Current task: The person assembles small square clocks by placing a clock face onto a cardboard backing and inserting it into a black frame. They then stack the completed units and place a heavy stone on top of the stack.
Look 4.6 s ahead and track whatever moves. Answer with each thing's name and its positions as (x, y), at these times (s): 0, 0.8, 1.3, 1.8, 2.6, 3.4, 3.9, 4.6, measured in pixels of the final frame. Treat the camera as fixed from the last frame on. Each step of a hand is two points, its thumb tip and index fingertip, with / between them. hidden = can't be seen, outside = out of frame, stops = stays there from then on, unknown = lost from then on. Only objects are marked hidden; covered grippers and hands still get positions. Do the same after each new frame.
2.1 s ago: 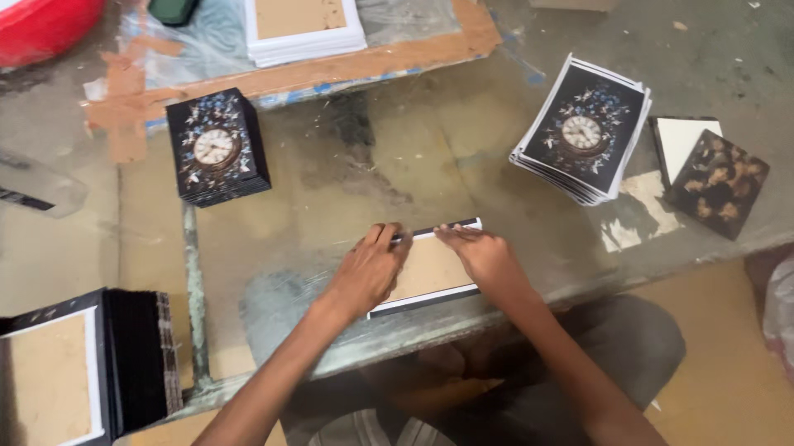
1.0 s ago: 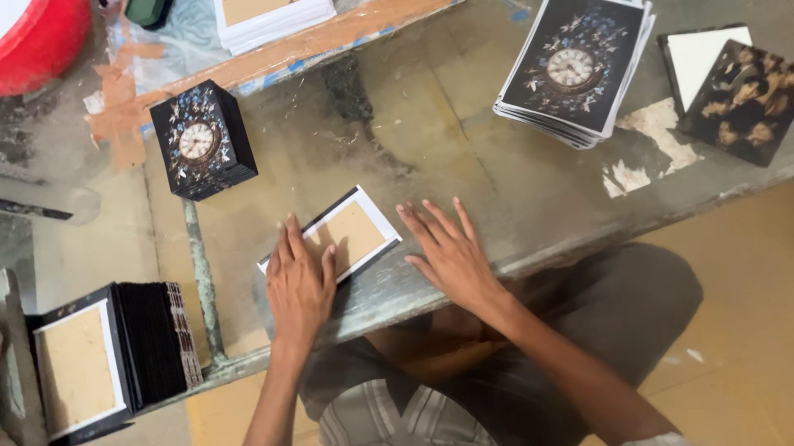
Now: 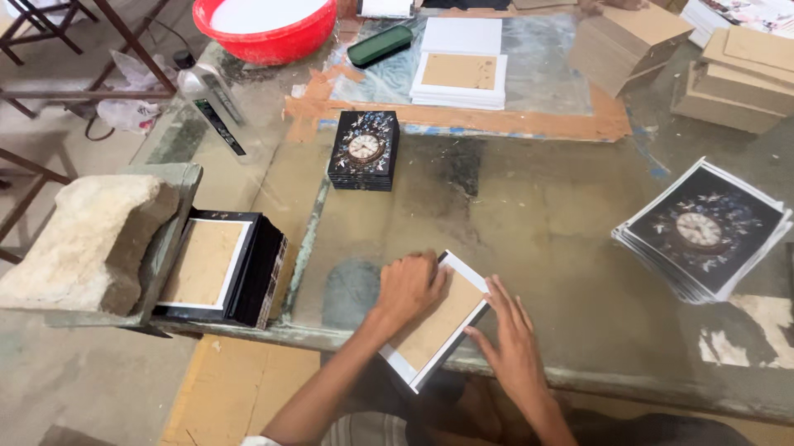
clock-print cover with cardboard backing: (433, 321) (442, 314) (473, 350) (477, 342) (480, 346) (480, 360) stops
left hand: (446, 266)/(426, 265) (454, 268)/(450, 278) (468, 302)/(478, 302) (456, 276)/(472, 291) (474, 290)/(479, 293) (468, 323)/(485, 304) (469, 304)/(477, 294) (524, 229)/(533, 207)
right hand: (462, 323)/(490, 272) (476, 323)/(533, 275) (525, 308)/(514, 333) (542, 304)/(513, 316) (524, 309)/(515, 309) (519, 322)/(523, 315) (505, 350)/(511, 309) (503, 345)/(557, 295)

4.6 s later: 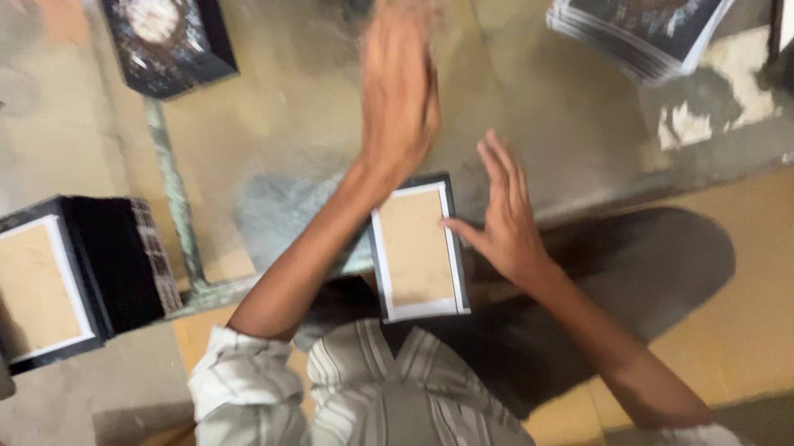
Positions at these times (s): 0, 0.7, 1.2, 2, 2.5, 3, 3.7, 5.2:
clock-print cover with cardboard backing: (418, 249) (412, 250) (449, 112) (438, 185) (425, 181) (424, 214) (407, 228) (395, 202)
left hand: (426, 76)/(429, 38) (428, 170)/(419, 167) (368, 175)/(359, 164) (375, 145)/(409, 150) (361, 144)/(378, 157) (365, 187)/(381, 170) (387, 203)/(405, 182) (446, 113)/(434, 85)
right hand: (441, 226)/(484, 150) (428, 283)/(453, 188) (523, 195)/(563, 139) (526, 133)/(490, 136) (479, 140)/(477, 135) (458, 155)/(458, 148) (428, 214)/(434, 157) (403, 273)/(446, 156)

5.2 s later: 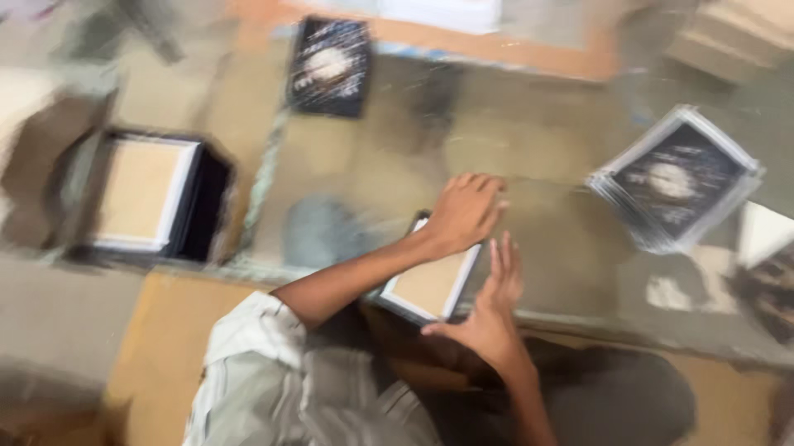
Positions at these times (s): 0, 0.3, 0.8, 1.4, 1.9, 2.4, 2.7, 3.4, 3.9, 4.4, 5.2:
clock-print cover with cardboard backing: (431, 273) (413, 264) (122, 204) (119, 212) (151, 207) (161, 224) (231, 294) hidden hidden hidden hidden
stack of black and white-edged covers: (166, 199) (166, 199) (166, 199) (166, 199) (166, 199) (155, 230) (221, 297) (363, 234) (360, 253) (361, 232) (389, 247)
left hand: (501, 220)/(498, 197) (435, 223)/(418, 214) (124, 252)/(132, 223) (157, 272)/(119, 245) (127, 294)/(129, 294) (91, 266)/(132, 250) (163, 318)/(183, 300) (323, 295)/(307, 195) (318, 289)/(357, 187) (315, 271)/(344, 177) (341, 281)/(373, 199)
right hand: (426, 332)/(497, 250) (423, 323)/(479, 259) (451, 277)/(504, 233) (439, 274)/(475, 230) (232, 138)/(240, 114) (183, 199)/(211, 176) (269, 281)/(280, 239) (396, 299)/(428, 175) (373, 286)/(424, 211) (376, 286)/(424, 207) (392, 306)/(468, 209)

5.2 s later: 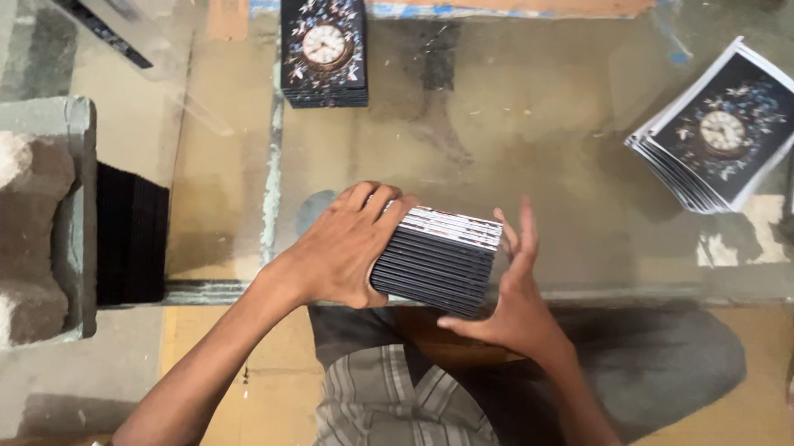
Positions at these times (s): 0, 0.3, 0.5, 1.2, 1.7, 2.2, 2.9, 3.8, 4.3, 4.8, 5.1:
clock-print cover with cardboard backing: hidden hidden hidden hidden hidden hidden hidden (244, 222) (164, 229) (161, 238) (144, 245)
stack of black and white-edged covers: (435, 259) (436, 259) (442, 255) (429, 252) (445, 227) (434, 245) (445, 243) (247, 228) (170, 233) (169, 241) (154, 250)
left hand: (378, 294)/(408, 202) (377, 286)/(421, 193) (383, 289)/(429, 198) (399, 298)/(419, 207) (396, 256)/(434, 163) (373, 270)/(414, 187) (387, 270)/(404, 186) (142, 330)/(133, 329) (177, 316)/(182, 302) (183, 313)/(191, 298) (178, 315)/(182, 307)
right hand: (439, 320)/(520, 210) (438, 301)/(500, 225) (441, 292)/(499, 227) (446, 308)/(465, 205) (452, 292)/(478, 229) (440, 289)/(482, 221) (454, 292)/(474, 227) (290, 232)/(315, 206) (189, 243)/(220, 214) (188, 249)/(213, 218) (179, 253)/(195, 232)

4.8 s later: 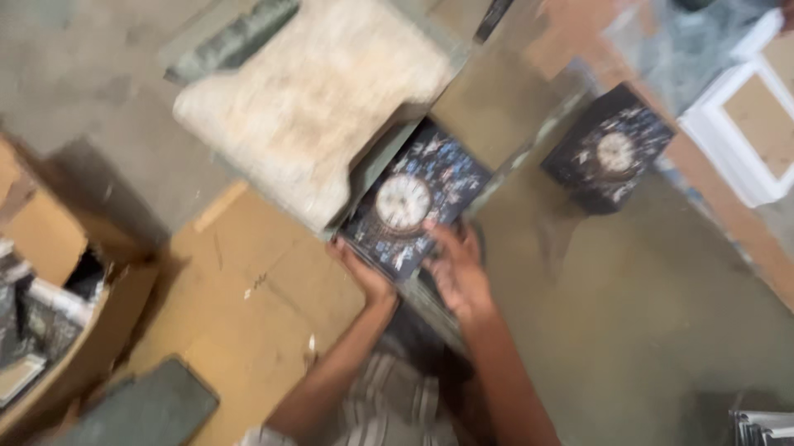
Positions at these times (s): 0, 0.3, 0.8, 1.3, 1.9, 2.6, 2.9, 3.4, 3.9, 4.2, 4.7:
clock-print cover with cardboard backing: (414, 196) (407, 199) (411, 231) (415, 208) (432, 221) stops
stack of black and white-edged covers: (414, 202) (407, 204) (409, 232) (415, 210) (429, 225) stops
stack of black clock-print covers: (609, 151) (609, 151) (609, 151) (609, 151) (609, 151) (593, 166) (574, 221) (583, 250) (589, 249) (591, 255) (590, 265)
heavy pale stone: (310, 105) (310, 105) (310, 105) (310, 105) (310, 105) (310, 105) (310, 105) (339, 128) (253, 363) (231, 375) (288, 428)
gray-green stone slab: (382, 149) (382, 149) (382, 149) (382, 149) (382, 149) (382, 149) (382, 149) (382, 149) (382, 149) (382, 149) (351, 196)
left hand: (337, 242)/(335, 225) (334, 241)/(325, 226) (407, 291)/(339, 253) (408, 270)/(342, 243) (474, 356)/(445, 312) (581, 154)/(556, 166) (573, 244)/(542, 188) (379, 139)/(338, 18) (276, 356)/(169, 303) (254, 363)/(191, 333) unknown
right hand: (430, 224)/(440, 200) (428, 226)/(428, 205) (508, 224)/(501, 192) (475, 211)/(478, 178) (548, 203)/(551, 169) (599, 195)/(574, 195) (584, 260)/(564, 243) (593, 289)/(572, 269) (598, 292)/(578, 269) (603, 307)/(584, 280) (600, 311)/(581, 288)

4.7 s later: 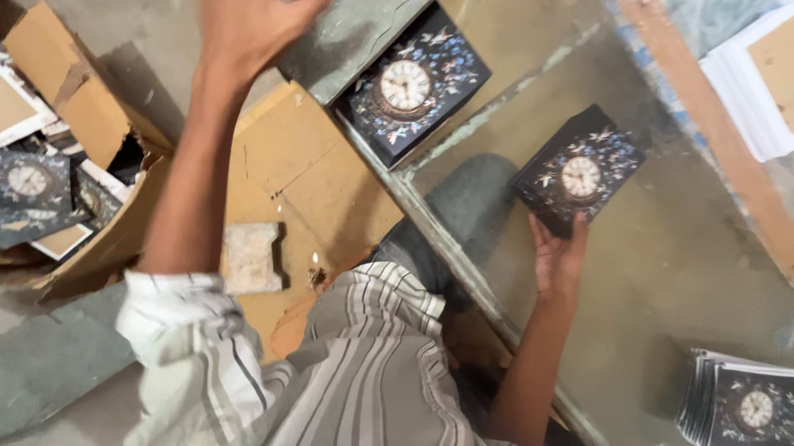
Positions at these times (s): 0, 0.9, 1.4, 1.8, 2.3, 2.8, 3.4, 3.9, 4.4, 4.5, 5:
stack of black clock-print covers: (579, 172) (588, 159) (596, 192) (553, 224) (463, 212) (454, 192) (434, 147) (442, 146) (400, 117) (401, 111) (415, 111)
gray-green stone slab: (315, 39) (227, 104) (239, 269) (266, 280) (281, 292) stops
right hand: (582, 216)/(571, 200) (586, 205)/(580, 187) (595, 236)/(585, 215) (540, 268)/(536, 255) (433, 286)/(457, 240) (502, 192)/(491, 170) (472, 133)/(476, 139) (488, 145)/(491, 114) (465, 131)/(466, 98) (469, 129)/(470, 95) (479, 118)/(476, 93)

